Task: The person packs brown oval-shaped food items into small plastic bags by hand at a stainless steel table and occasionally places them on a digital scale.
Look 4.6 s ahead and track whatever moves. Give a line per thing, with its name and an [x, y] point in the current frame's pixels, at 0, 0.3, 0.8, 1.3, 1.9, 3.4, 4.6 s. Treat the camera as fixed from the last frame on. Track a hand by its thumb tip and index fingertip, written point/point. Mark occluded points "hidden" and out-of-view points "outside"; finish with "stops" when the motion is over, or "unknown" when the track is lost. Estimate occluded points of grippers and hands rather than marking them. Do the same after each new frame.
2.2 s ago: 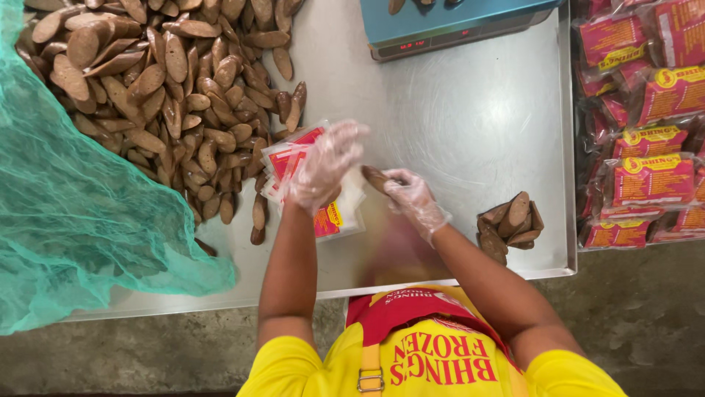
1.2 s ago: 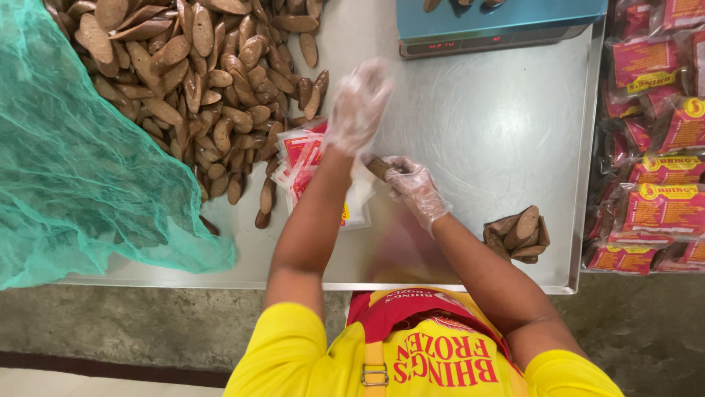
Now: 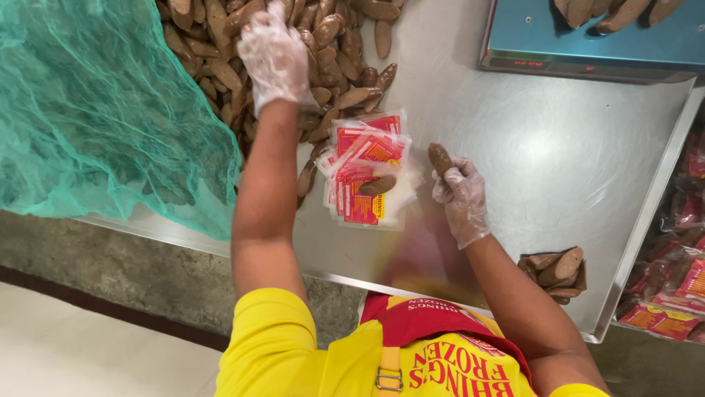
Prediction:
brown oval slice: [441, 161] [436, 166] [443, 167] [444, 175] [418, 178] hidden hidden
bunch of brown oval slices: [611, 11] [611, 11] [611, 11] [611, 11] hidden hidden [601, 85]
brown oval slice: hidden hidden [400, 4] [405, 79] [409, 158] hidden hidden
left hand: [291, 32]/[278, 27] outside outside [441, 53]/[442, 52] [416, 161]/[425, 159] outside [564, 72]/[568, 57]
right hand: [450, 169]/[446, 164] [445, 176]/[442, 168] [451, 177]/[449, 170] [452, 186]/[447, 176] [417, 187]/[413, 177] outside [630, 48]/[630, 50]

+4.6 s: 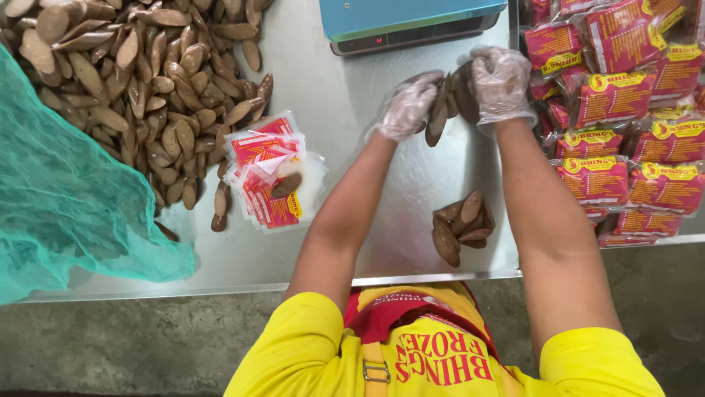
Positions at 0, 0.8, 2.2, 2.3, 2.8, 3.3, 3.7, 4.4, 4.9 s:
bunch of brown oval slices: [454, 99] [462, 95] [462, 112] stops
bunch of brown oval slices: hidden hidden hidden hidden hidden [141, 161] [158, 157] [124, 148] [101, 136]
handful of brown oval slices: hidden hidden hidden hidden hidden [208, 110] [184, 105] [163, 139] [145, 168]
left hand: [433, 91]/[436, 77] [440, 91]/[433, 68] [187, 181]/[164, 167] [191, 178]/[170, 165] [166, 181]/[164, 176] [162, 158]/[145, 147] [179, 153]/[164, 150] [150, 139]/[137, 132] [126, 113]/[106, 87]
right hand: [477, 61]/[480, 62] [469, 79]/[485, 54] [189, 159]/[193, 130] [189, 157]/[199, 131] [203, 170]/[199, 156] [202, 122]/[207, 114] [165, 118]/[189, 104] [161, 123]/[177, 111] [147, 183]/[142, 160]

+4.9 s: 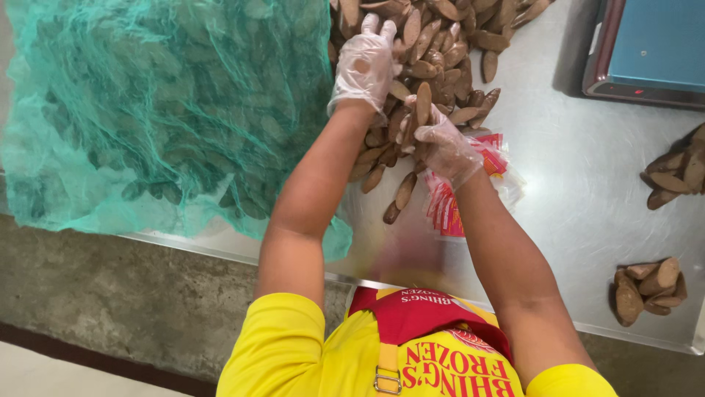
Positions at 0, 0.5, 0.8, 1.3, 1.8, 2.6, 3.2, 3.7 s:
bunch of brown oval slices: [376, 66] [375, 43] [448, 62] [628, 49] outside stops
handful of brown oval slices: [419, 116] [463, 177] [503, 196] [660, 111] hidden hidden hidden hidden
left hand: [384, 52]/[385, 19] [374, 42]/[373, 24] [435, 49]/[438, 28] [621, 40]/[615, 31] outside [348, 181]/[347, 177] [371, 164]/[371, 163] [384, 168]/[381, 165]
right hand: [420, 131]/[410, 106] [481, 154]/[461, 151] [520, 181]/[501, 170] [665, 106]/[665, 85] outside [512, 194]/[507, 189] [442, 124]/[436, 113] [474, 187]/[473, 179]

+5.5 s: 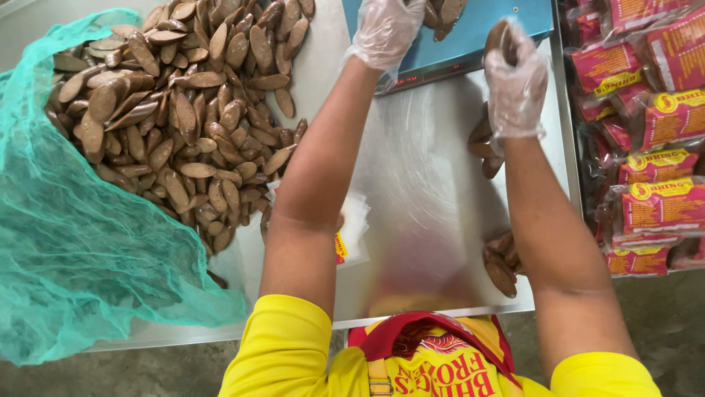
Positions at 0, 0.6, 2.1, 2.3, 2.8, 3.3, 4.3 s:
brown oval slice: [499, 42] [484, 10] hidden hidden hidden hidden hidden
brown oval slice: hidden hidden hidden [472, 129] [379, 272] [373, 257] [310, 257]
left hand: outside [298, 131]/[296, 127] [258, 214]/[257, 212] [288, 188]/[283, 179] [305, 134]/[301, 129] [347, 39]/[338, 39] [300, 274]/[309, 257]
right hand: [493, 54]/[505, 21] [548, 40]/[568, 19] [521, 69]/[526, 60] [483, 142]/[485, 134] [391, 277]/[384, 268] [382, 264]/[375, 252] [311, 266]/[308, 257]

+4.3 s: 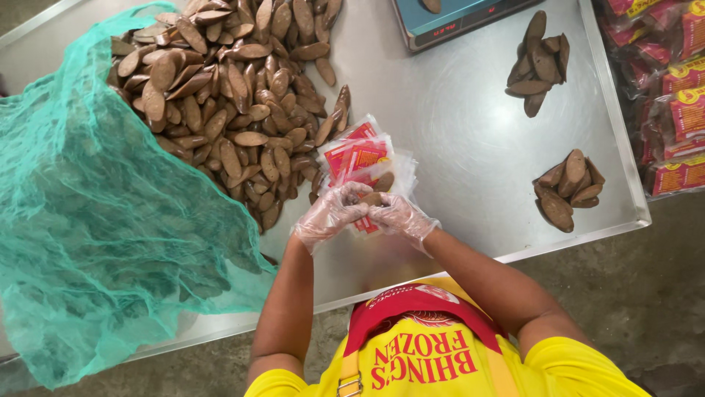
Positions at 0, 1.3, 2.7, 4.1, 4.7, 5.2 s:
brown oval slice: [369, 200] [341, 199] hidden hidden hidden hidden
left hand: [367, 212]/[371, 197] [340, 204]/[338, 196] [400, 168]/[382, 157] [392, 211]/[386, 201] [337, 229]/[328, 226] [343, 227]/[339, 221]
right hand: [370, 211]/[363, 206] outside [381, 127]/[377, 119] [382, 145]/[376, 140] [414, 106]/[410, 95] outside

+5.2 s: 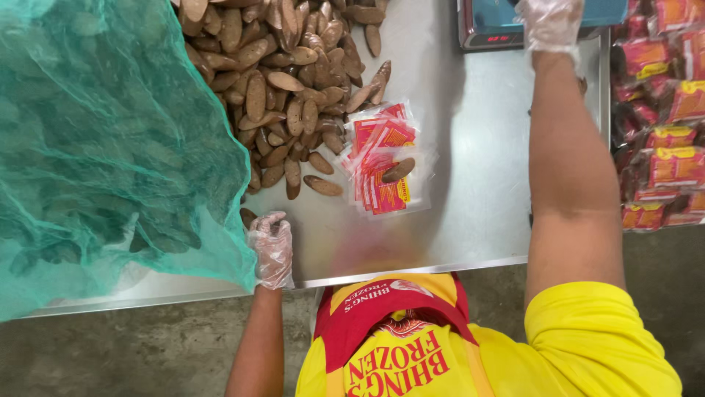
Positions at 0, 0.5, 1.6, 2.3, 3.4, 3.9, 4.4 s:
bunch of brown oval slices: outside outside outside outside [459, 68] [461, 73] [446, 72]
left hand: [285, 223]/[283, 215] [288, 209]/[288, 203] [385, 94]/[371, 68] outside [458, 46]/[447, 33] [463, 78]/[460, 63] [463, 122]/[446, 75]
right hand: [528, 12]/[526, 7] [478, 167]/[477, 168] [502, 149]/[502, 146] outside [474, 41]/[477, 19] [474, 78]/[473, 59] [452, 57]/[449, 42]

